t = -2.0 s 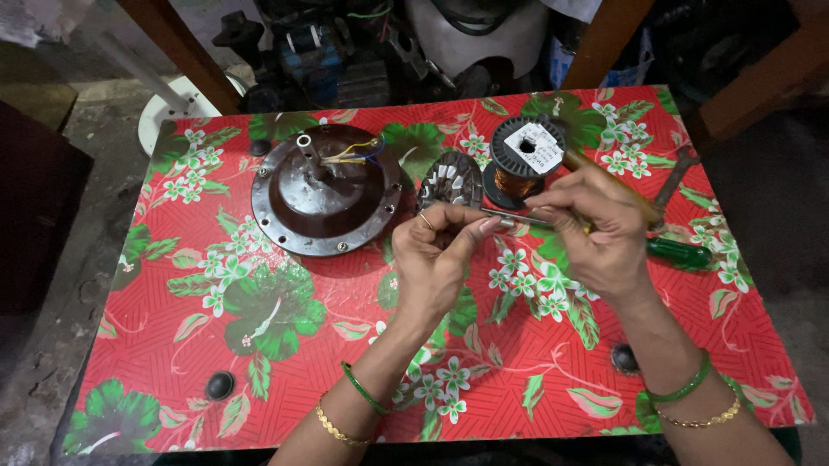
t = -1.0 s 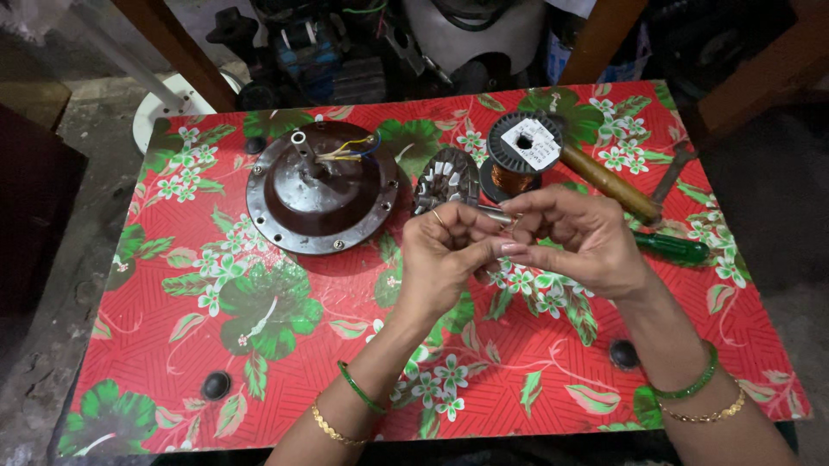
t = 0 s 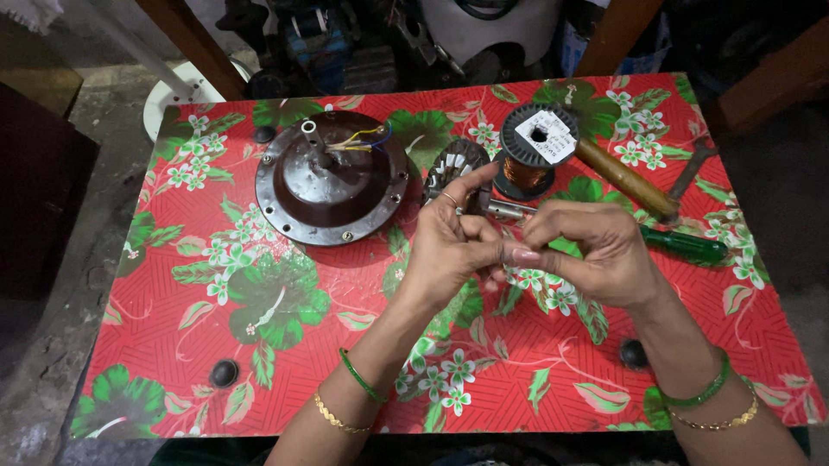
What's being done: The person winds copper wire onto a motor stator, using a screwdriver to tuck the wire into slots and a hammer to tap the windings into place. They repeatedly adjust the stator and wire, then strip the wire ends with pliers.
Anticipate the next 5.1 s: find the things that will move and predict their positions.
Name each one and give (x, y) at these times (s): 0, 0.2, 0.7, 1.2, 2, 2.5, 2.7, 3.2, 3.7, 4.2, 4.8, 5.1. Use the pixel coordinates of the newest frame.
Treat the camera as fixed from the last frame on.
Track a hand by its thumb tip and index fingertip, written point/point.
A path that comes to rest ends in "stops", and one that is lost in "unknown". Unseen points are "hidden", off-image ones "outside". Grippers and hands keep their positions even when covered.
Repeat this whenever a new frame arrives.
thin copper wire strand: (513, 243) (514, 240) (534, 223) (521, 217) (515, 219) (526, 227) (528, 226) (528, 217) (524, 222) (520, 222) stops
left hand: (517, 246)/(493, 171) (516, 242)/(496, 174) (519, 236)/(522, 237) (505, 232)/(512, 234) (504, 224)/(511, 217) (524, 239)/(528, 236) (526, 241)/(527, 234) (518, 233)/(525, 224) (511, 234)/(518, 223) (513, 227)/(513, 219) (507, 221)/(507, 224) (507, 221)/(508, 226)
right hand: (525, 261)/(528, 254) (525, 258)/(530, 251) (551, 222)/(557, 218) (551, 218)/(546, 193) (515, 240)/(524, 231) (536, 223)/(531, 215) (535, 226)/(532, 218) (541, 216)/(536, 208) (541, 219)/(535, 222) (535, 228)/(523, 233) (523, 231)/(533, 220) (522, 235)/(528, 226)

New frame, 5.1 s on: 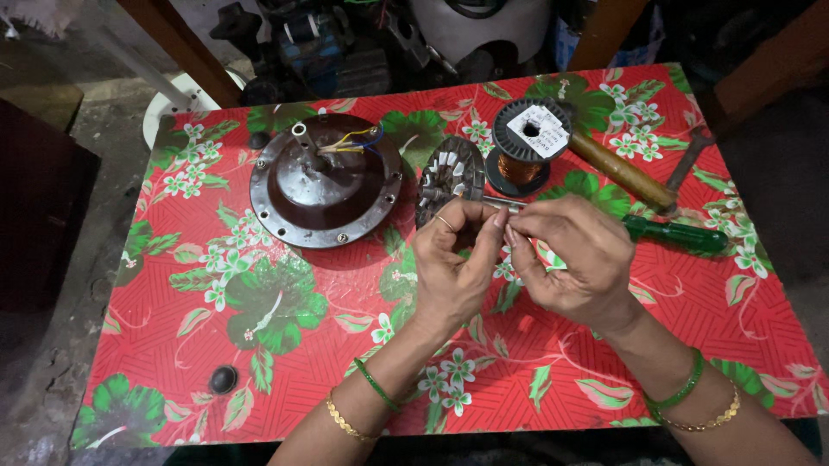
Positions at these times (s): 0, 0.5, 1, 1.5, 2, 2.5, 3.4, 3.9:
motor stator with metal shaft: (451, 177) (451, 177) (451, 177) (451, 177) (451, 177) (451, 177) (451, 195) (458, 195)
thin copper wire strand: (506, 217) (507, 216) (507, 217) (513, 222) (521, 214) (508, 215) (488, 215) (461, 239)
left hand: (500, 217)/(501, 222) (499, 219)/(503, 219) (500, 221)/(498, 220) (499, 231)/(501, 221) (494, 232)/(497, 224) (531, 275)/(550, 263) (437, 186)/(412, 111) (479, 265)/(455, 139)
right hand: (515, 231)/(520, 221) (515, 228)/(522, 214) (515, 230)/(519, 215) (520, 231)/(531, 225) (535, 220)/(545, 214) (550, 219)/(520, 196) (501, 219)/(490, 230) (464, 244)/(465, 225)

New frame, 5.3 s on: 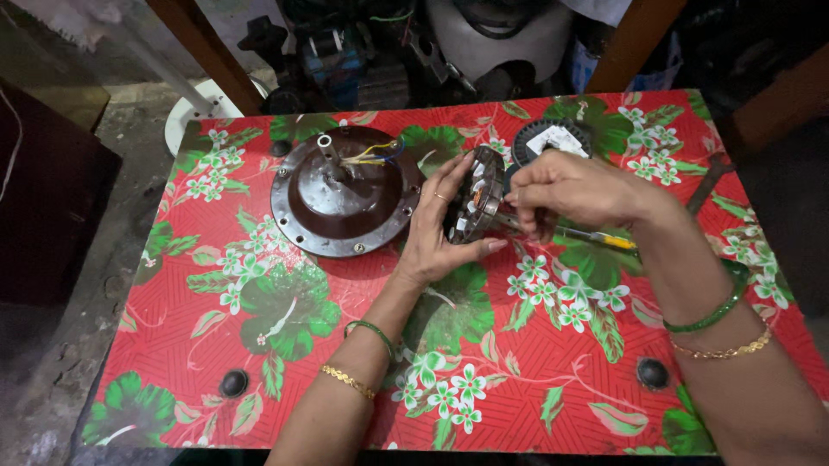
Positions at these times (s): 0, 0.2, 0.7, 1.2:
thin copper wire strand: (501, 198) (501, 207) (504, 208) (502, 216)
right hand: (508, 199)/(525, 227) (509, 220)/(526, 247) (512, 211)/(518, 211) (518, 224)/(536, 229)

